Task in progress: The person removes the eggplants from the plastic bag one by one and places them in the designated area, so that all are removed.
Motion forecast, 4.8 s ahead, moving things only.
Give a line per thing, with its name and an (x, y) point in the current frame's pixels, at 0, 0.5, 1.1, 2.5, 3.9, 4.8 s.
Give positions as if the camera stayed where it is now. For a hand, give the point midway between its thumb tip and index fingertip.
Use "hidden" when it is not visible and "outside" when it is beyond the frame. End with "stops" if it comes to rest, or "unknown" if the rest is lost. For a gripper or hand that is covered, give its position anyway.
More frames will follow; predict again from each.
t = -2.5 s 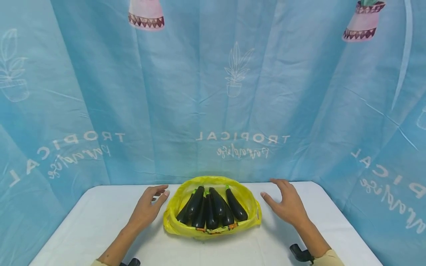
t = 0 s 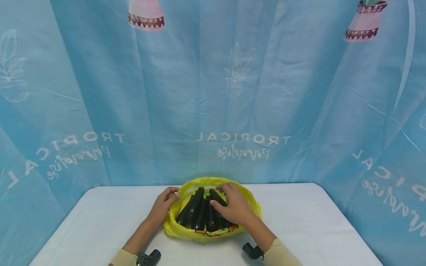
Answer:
dark purple eggplant: (218, 200) (218, 201) (218, 201) (223, 198) (248, 193) (263, 190)
right hand: (209, 194) (210, 197) (213, 201) (223, 201) (247, 194) (262, 190)

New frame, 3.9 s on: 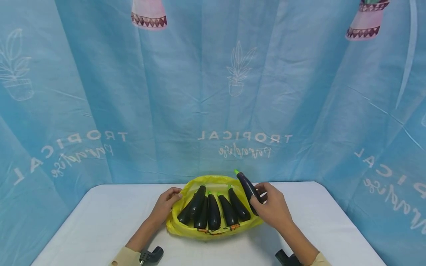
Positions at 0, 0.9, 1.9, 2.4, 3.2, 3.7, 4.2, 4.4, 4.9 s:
dark purple eggplant: (250, 191) (265, 188) (268, 198) stops
right hand: (248, 192) (264, 188) (267, 198) (268, 201) (267, 202) (267, 201) (264, 194) (261, 193) (256, 191)

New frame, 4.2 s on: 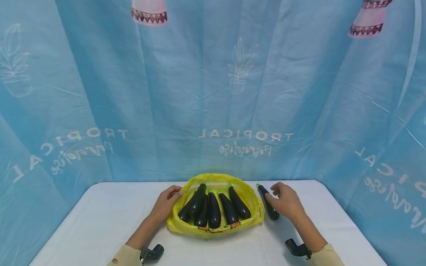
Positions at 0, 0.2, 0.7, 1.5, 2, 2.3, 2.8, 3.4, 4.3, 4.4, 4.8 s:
right hand: (264, 192) (262, 192) (256, 189) (242, 192) (238, 196) (235, 198) (235, 201) (234, 203) stops

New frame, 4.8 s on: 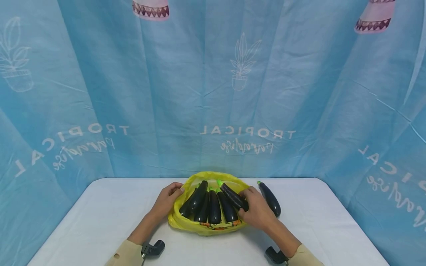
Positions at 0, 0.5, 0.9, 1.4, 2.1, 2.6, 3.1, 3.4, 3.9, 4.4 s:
dark purple eggplant: (234, 197) (236, 191) (239, 190) (246, 185) (261, 181) (267, 181) (273, 184) (276, 186) (280, 190) (279, 194)
right hand: (235, 202) (237, 197) (240, 196) (246, 190) (260, 186) (266, 187) (271, 189) (274, 189) (278, 193) (279, 197)

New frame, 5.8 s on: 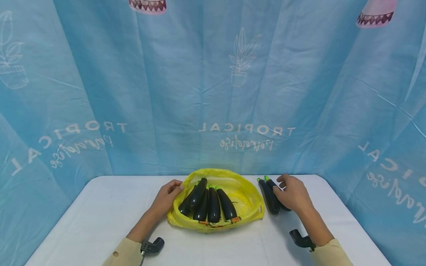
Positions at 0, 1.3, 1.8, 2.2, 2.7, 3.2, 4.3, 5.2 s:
right hand: (271, 185) (242, 192) (232, 198) (227, 203) (225, 205) (225, 206) (224, 206) (229, 204)

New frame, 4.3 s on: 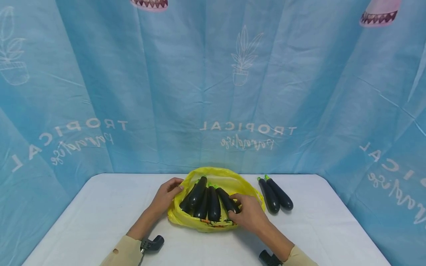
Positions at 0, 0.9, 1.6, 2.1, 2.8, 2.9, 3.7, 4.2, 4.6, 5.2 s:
dark purple eggplant: (228, 201) (230, 198) (234, 193) (235, 193) (237, 193) (237, 193) (252, 191) (263, 188) (271, 183) (279, 182)
right hand: (224, 205) (229, 203) (233, 199) (235, 198) (238, 200) (238, 200) (253, 197) (264, 194) (273, 189) (281, 187)

